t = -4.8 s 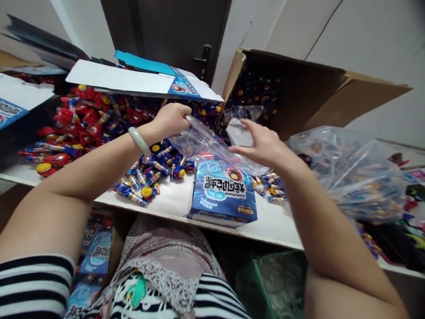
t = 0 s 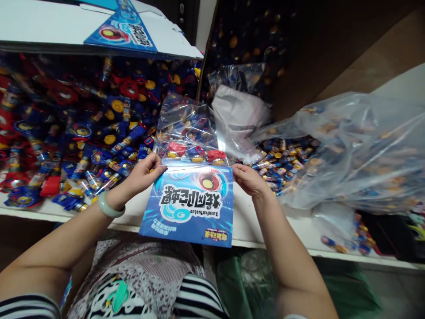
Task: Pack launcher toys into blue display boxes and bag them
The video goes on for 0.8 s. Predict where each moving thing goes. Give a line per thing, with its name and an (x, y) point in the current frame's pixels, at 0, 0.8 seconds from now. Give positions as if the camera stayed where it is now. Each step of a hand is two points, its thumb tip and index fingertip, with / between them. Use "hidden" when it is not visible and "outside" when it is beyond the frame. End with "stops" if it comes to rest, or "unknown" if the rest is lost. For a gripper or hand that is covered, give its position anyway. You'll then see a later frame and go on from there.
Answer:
clear plastic bag: (189, 136) (190, 176)
left hand: (166, 166)/(156, 169) (139, 217)/(149, 222)
right hand: (229, 167)/(232, 173) (234, 237)/(228, 238)

